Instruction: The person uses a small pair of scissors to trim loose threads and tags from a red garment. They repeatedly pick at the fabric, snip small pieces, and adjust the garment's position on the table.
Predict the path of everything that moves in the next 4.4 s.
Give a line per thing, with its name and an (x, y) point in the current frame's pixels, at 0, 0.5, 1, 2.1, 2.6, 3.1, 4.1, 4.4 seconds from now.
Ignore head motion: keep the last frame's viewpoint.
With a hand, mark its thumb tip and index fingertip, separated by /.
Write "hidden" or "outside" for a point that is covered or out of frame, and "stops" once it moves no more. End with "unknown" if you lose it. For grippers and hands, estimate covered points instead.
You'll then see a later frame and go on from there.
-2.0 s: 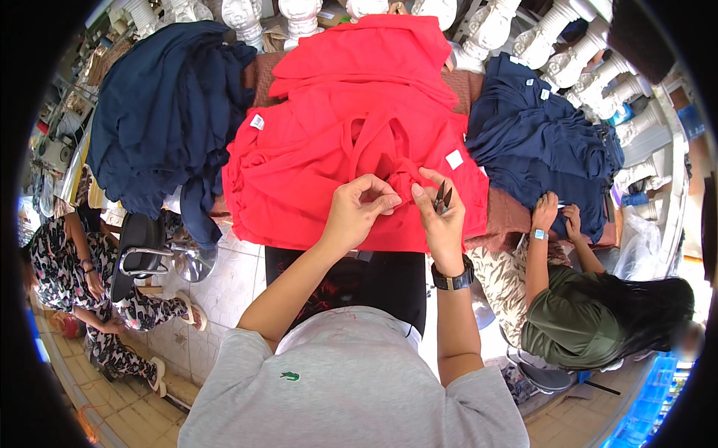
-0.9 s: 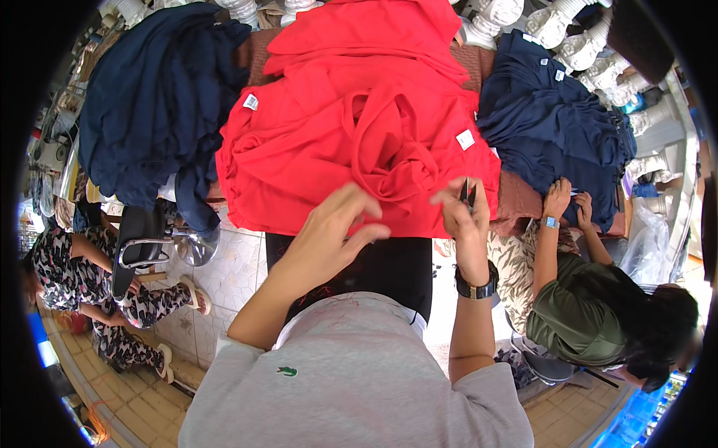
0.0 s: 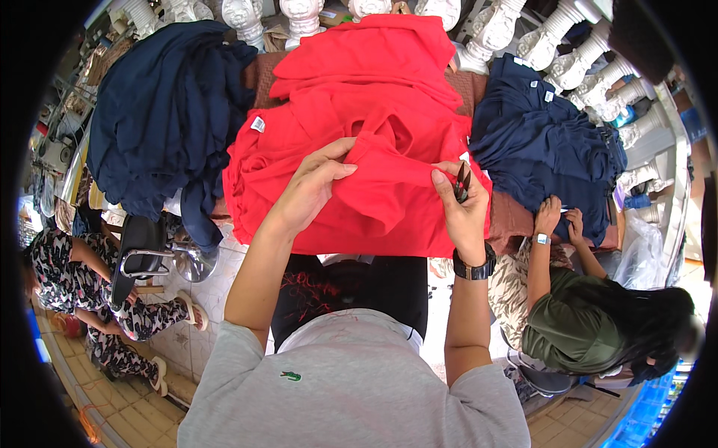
small black thread snips: (461, 184) (435, 197) (420, 189) (424, 196) (425, 199) (530, 257) (409, 217) (399, 214)
red T-shirt: (372, 176) (368, 175) (364, 171) (357, 169) (362, 169) (367, 167) (355, 177) (362, 174)
left hand: (350, 169)/(370, 143) (363, 173)/(373, 159) (388, 182)/(379, 172) (375, 183)/(376, 174) (382, 186)/(380, 189) (369, 173)/(371, 178) (370, 179)/(373, 183) (385, 191)/(387, 193)
right hand: (429, 175)/(433, 172) (404, 181)/(410, 165) (394, 182)/(391, 177) (396, 190)/(395, 185) (405, 186)/(404, 180) (554, 346)/(375, 380) (391, 288)/(340, 317) (411, 199)/(393, 228)

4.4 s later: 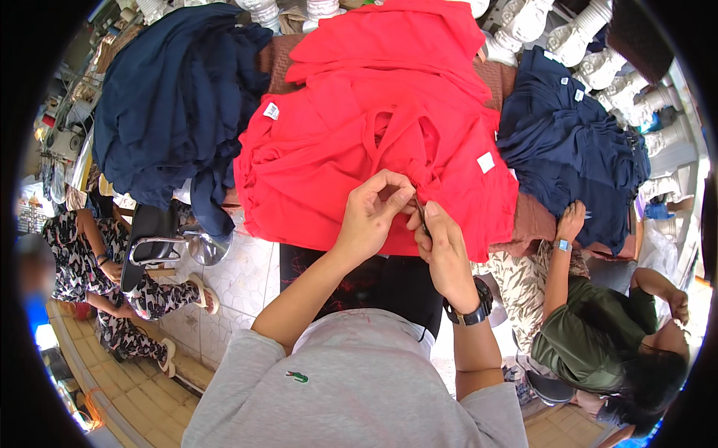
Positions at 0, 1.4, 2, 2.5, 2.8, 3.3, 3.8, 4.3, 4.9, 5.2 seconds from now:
small black thread snips: (422, 217) (472, 205) (502, 201) (505, 206) (454, 205) (450, 201) (483, 220) (500, 238) (656, 74) (546, 43)
red T-shirt: (384, 170) (389, 171) (385, 178) (376, 177) (372, 176) (376, 176) (369, 183) (371, 181) (400, 91) (392, 121)
left hand: (408, 191)/(410, 192) (432, 190)/(438, 175) (397, 197)/(384, 158) (304, 160)/(297, 142) (371, 227)/(367, 200) (300, 191)/(290, 181) (263, 193)/(253, 192) (251, 200)/(240, 202) unknown
right hand: (436, 203)/(414, 231) (441, 197)/(454, 186) (470, 189)/(480, 187) (488, 186)/(493, 186) (434, 193)/(436, 195) (430, 195)/(435, 191) (460, 209)/(468, 207) (483, 232)/(494, 227) unknown

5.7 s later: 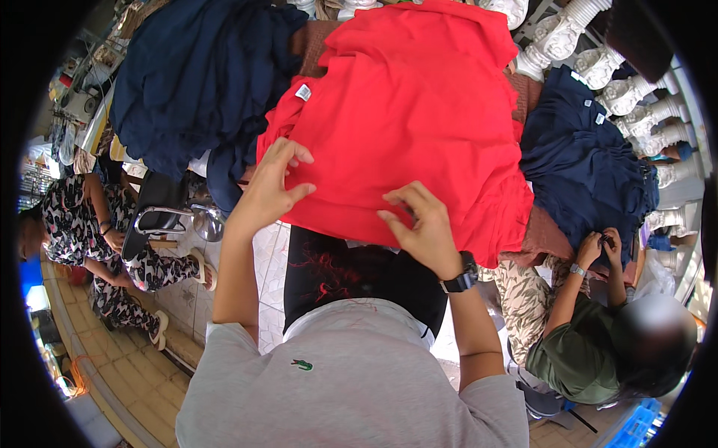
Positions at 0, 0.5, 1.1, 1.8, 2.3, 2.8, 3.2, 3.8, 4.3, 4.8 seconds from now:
small black thread snips: (408, 212) (375, 205) (407, 206) (374, 175) (357, 179) (373, 181) (364, 190) (355, 185) (368, 213) (459, 177)
red T-shirt: (406, 129) (401, 128) (393, 122) (405, 124) (405, 125) (402, 127) (402, 128) (402, 127) (400, 128) (394, 126)
left hand: (311, 190)/(309, 162) (321, 191)/(315, 181) (288, 195)/(306, 177) (340, 174)/(333, 174) (333, 170)/(333, 171) (342, 194)/(333, 191) (336, 182)/(336, 187) (337, 190)/(334, 188) (323, 212)/(305, 194) (286, 170)/(284, 159)
right hand: (385, 212)/(390, 197) (373, 205)/(371, 192) (396, 202)/(391, 187) (366, 177)/(367, 166) (356, 179)/(356, 175) (360, 182)/(365, 172) (360, 191)/(360, 182) (359, 184)/(359, 178) (371, 216)/(365, 203) (416, 185)/(429, 176)

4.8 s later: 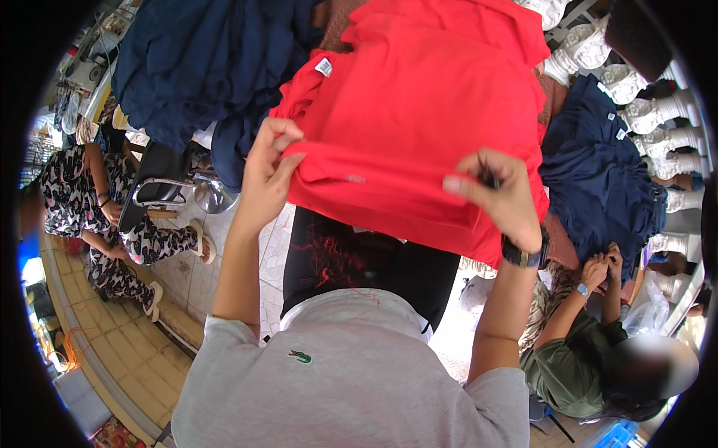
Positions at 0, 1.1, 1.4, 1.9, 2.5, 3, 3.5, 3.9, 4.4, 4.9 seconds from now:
small black thread snips: (486, 178) (374, 156) (365, 156) (362, 157) (382, 150) (382, 160) (368, 165) (355, 166) (460, 200) (529, 227)
left hand: (301, 148)/(300, 137) (333, 131)/(332, 135) (327, 128)/(328, 130) (335, 143)/(333, 143) (338, 171)/(332, 162) (338, 171)/(333, 169) (330, 162)/(327, 166) (329, 159)/(328, 162) (415, 158)/(444, 141) (267, 88)/(275, 66)
right hand: (440, 180)/(454, 173) (360, 161)/(369, 149) (356, 159)/(365, 153) (354, 153)/(364, 152) (367, 146)/(372, 148) (364, 156)/(369, 155) (358, 164)/(365, 159) (352, 169)/(359, 163) (443, 187)/(464, 182) (514, 219)/(526, 209)

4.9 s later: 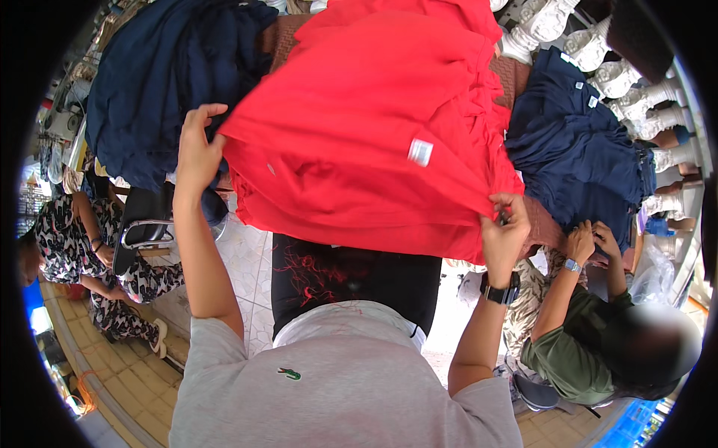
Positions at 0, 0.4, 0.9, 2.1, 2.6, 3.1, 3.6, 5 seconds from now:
small black thread snips: (503, 215) (446, 212) (451, 235) (458, 232) (482, 193) (481, 294) (462, 294) (400, 249)
red T-shirt: (376, 123) (374, 126) (370, 132) (379, 134) (378, 131) (378, 131) (372, 133) (371, 139)
left hand: (218, 126)/(221, 104) (355, 183)/(370, 171) (394, 219)/(390, 205) (399, 251)/(392, 247) (354, 274)/(354, 258) (368, 227)/(367, 217) (400, 225)/(390, 204) (383, 230)/(380, 221)
right hand: (485, 210)/(496, 197) (441, 214)/(447, 195) (422, 226)/(434, 216) (433, 221)/(445, 210) (477, 187)/(478, 171) (467, 288)/(469, 287) (448, 295)/(454, 296) (408, 227)/(389, 253)

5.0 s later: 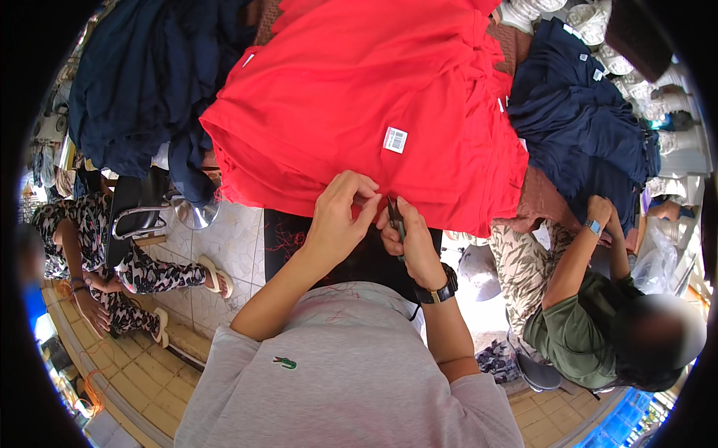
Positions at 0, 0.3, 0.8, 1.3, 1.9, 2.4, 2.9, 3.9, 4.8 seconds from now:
small black thread snips: (396, 221) (417, 219) (413, 221) (392, 221) (395, 223) (393, 215) (427, 212) (420, 207) (381, 218)
left hand: (377, 200)/(373, 190) (388, 190)/(386, 173) (382, 191)/(374, 188) (373, 193)/(372, 192) (369, 192)/(367, 192) (371, 198)/(371, 197) (371, 193)/(365, 183) (372, 197)/(362, 188) (356, 194)/(358, 192)
right hand: (404, 197)/(384, 225) (400, 203)/(396, 215) (394, 204)/(394, 213) (400, 191)/(378, 217) (398, 192)/(389, 223) (398, 187)/(386, 216) (405, 198)/(410, 215) (400, 197)/(399, 185) (388, 196)/(370, 224)

